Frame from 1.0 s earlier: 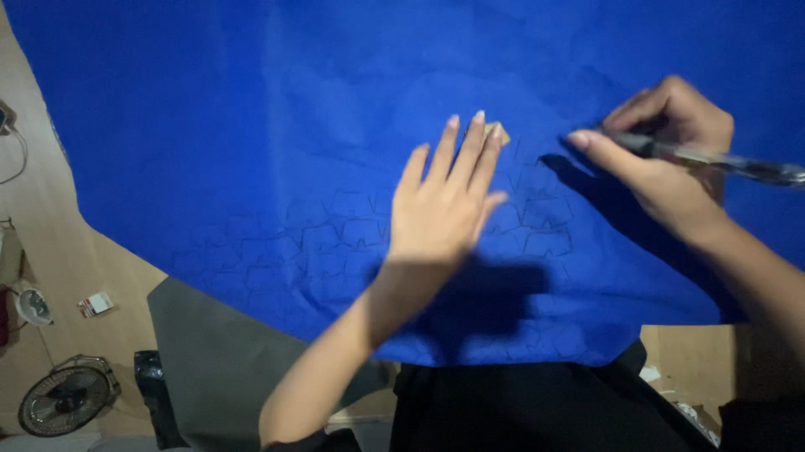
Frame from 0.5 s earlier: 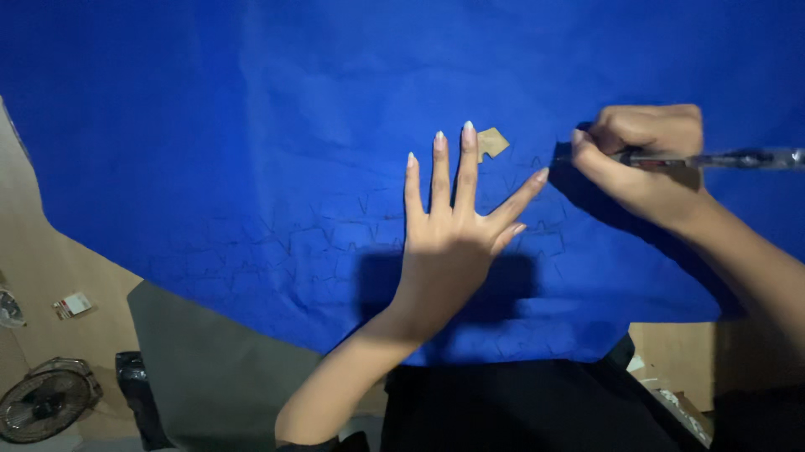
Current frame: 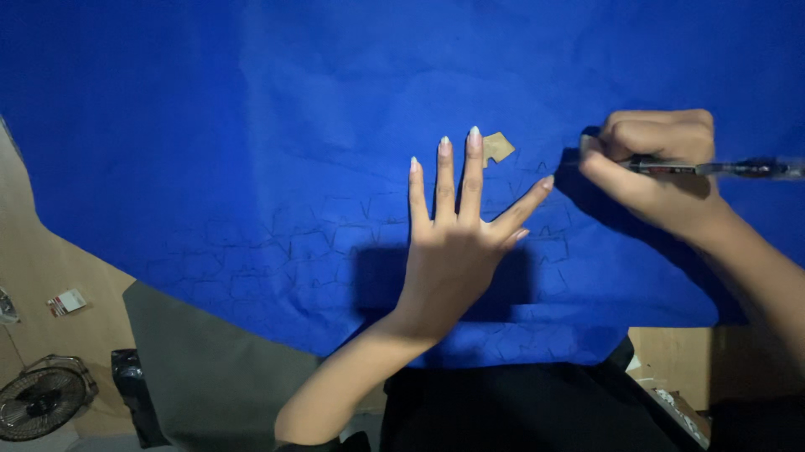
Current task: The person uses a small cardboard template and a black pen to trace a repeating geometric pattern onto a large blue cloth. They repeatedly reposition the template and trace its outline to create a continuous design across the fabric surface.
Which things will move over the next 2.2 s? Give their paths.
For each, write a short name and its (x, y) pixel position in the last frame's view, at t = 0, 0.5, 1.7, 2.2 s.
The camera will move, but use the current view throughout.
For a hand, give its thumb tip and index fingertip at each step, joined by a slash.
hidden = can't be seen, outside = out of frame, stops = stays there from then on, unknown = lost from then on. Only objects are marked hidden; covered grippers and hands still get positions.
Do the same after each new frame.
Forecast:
black pen: (689, 168) (687, 158) (703, 115) (664, 103)
small cardboard template: (496, 148) (495, 149) (499, 161) (492, 166)
left hand: (522, 233)/(554, 174) (522, 232)/(553, 172) (526, 235)/(553, 176) (499, 227)/(550, 187)
right hand: (577, 139)/(639, 176) (591, 119)/(635, 165) (572, 122)/(624, 133) (537, 108)/(608, 134)

